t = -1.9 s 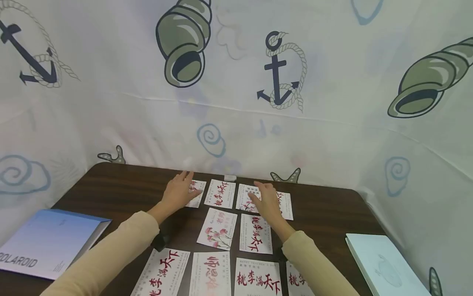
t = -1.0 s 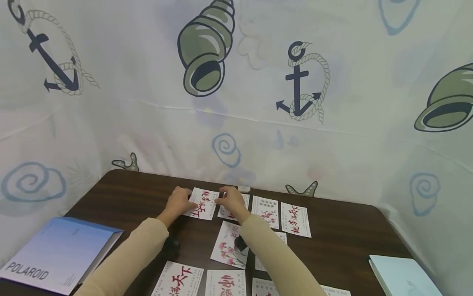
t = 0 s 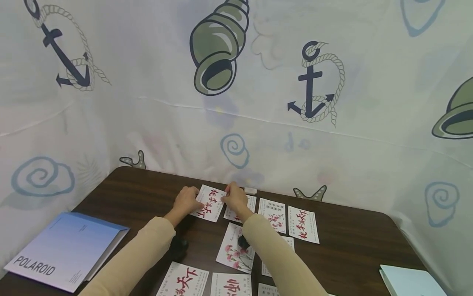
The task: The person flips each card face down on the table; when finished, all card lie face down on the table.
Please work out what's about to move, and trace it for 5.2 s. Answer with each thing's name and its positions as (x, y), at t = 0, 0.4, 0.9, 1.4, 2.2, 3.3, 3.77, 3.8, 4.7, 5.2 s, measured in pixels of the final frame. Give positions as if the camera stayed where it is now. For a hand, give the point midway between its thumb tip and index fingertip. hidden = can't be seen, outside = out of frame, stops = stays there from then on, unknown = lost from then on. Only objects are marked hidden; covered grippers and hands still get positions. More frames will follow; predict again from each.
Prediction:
left hand: (194, 199) (193, 195) (194, 191) (207, 189) (189, 198) (190, 201) (189, 201) (189, 201) (219, 198) (219, 195)
right hand: (218, 196) (218, 197) (199, 204) (209, 198) (212, 206) (241, 201) (242, 204) stops

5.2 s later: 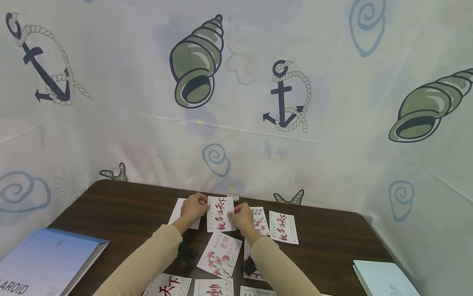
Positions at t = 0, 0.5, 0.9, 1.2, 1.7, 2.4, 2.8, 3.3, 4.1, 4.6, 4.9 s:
white card with red calligraphy: (221, 214) (218, 213) (221, 203) (222, 207) (220, 217) stops
left hand: (202, 203) (204, 202) (210, 201) (205, 208) (204, 216) (204, 218) (204, 218) (204, 218) (204, 218) (233, 207) (241, 206)
right hand: (225, 212) (205, 217) (218, 207) (227, 209) (227, 220) (235, 213) (258, 211) (257, 214) (258, 215) (263, 213) (264, 213)

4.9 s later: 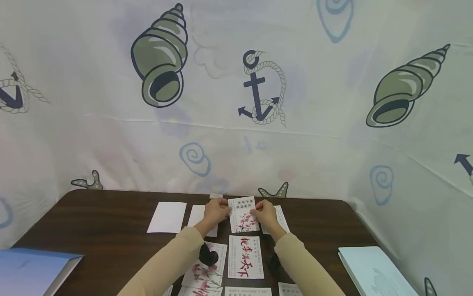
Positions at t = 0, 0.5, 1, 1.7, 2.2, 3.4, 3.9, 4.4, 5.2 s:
left hand: (223, 205) (224, 203) (229, 198) (223, 208) (224, 213) (226, 215) (226, 215) (225, 214) (257, 206)
right hand: (248, 210) (235, 212) (233, 212) (245, 211) (246, 219) (278, 210) (276, 212) (274, 210) (280, 211)

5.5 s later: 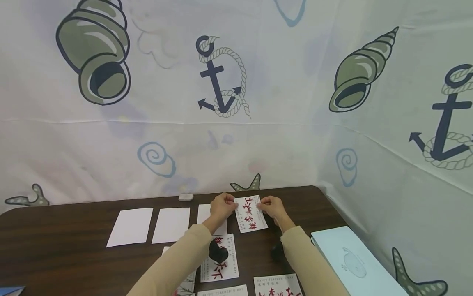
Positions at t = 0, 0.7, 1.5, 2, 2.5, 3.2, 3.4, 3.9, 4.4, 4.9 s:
white card with red calligraphy: (251, 214) (246, 214) (248, 203) (251, 215) stops
white card with pink carnations: (168, 252) (168, 252) (168, 252) (168, 252) (168, 252) (168, 252) (168, 252) outside (140, 295) (138, 294)
left hand: (229, 202) (229, 199) (231, 204) (233, 216) (232, 220) (225, 209) (200, 218) (153, 255) (153, 257) (147, 248)
right hand: (253, 204) (235, 215) (252, 202) (257, 214) (257, 216) (248, 206) (225, 219) (184, 254) (182, 257) (155, 272)

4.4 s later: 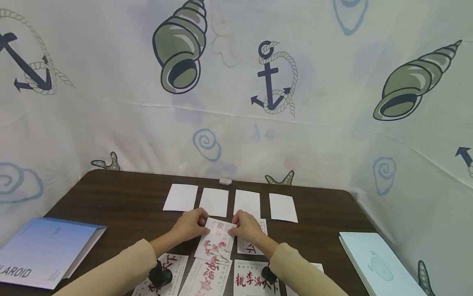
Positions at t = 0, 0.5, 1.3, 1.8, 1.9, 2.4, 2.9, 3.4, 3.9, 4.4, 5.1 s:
white card with pink carnations: (216, 239) (214, 238) (218, 222) (210, 236) stops
left hand: (202, 224) (200, 216) (201, 223) (192, 233) (193, 234) (192, 234) (192, 234) (198, 224) (223, 222) (237, 219) (246, 213)
right hand: (225, 228) (208, 234) (223, 223) (219, 238) (218, 239) (222, 235) (256, 223) (257, 224) (257, 226) (261, 224) (249, 231)

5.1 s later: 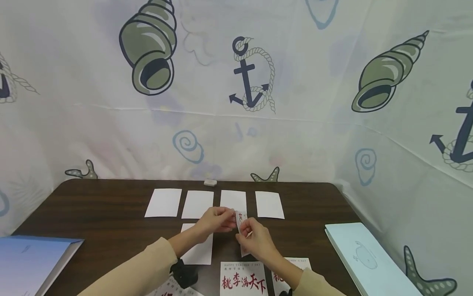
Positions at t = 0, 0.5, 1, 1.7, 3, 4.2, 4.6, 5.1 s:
white card with red calligraphy: hidden hidden hidden hidden (137, 289) (127, 277) (135, 273) (132, 276)
left hand: (230, 214) (224, 222) (225, 233) (222, 230) (129, 269) (120, 248) (133, 243) (115, 264)
right hand: (233, 232) (251, 225) (251, 235) (246, 228) (156, 268) (114, 273) (120, 269) (139, 275)

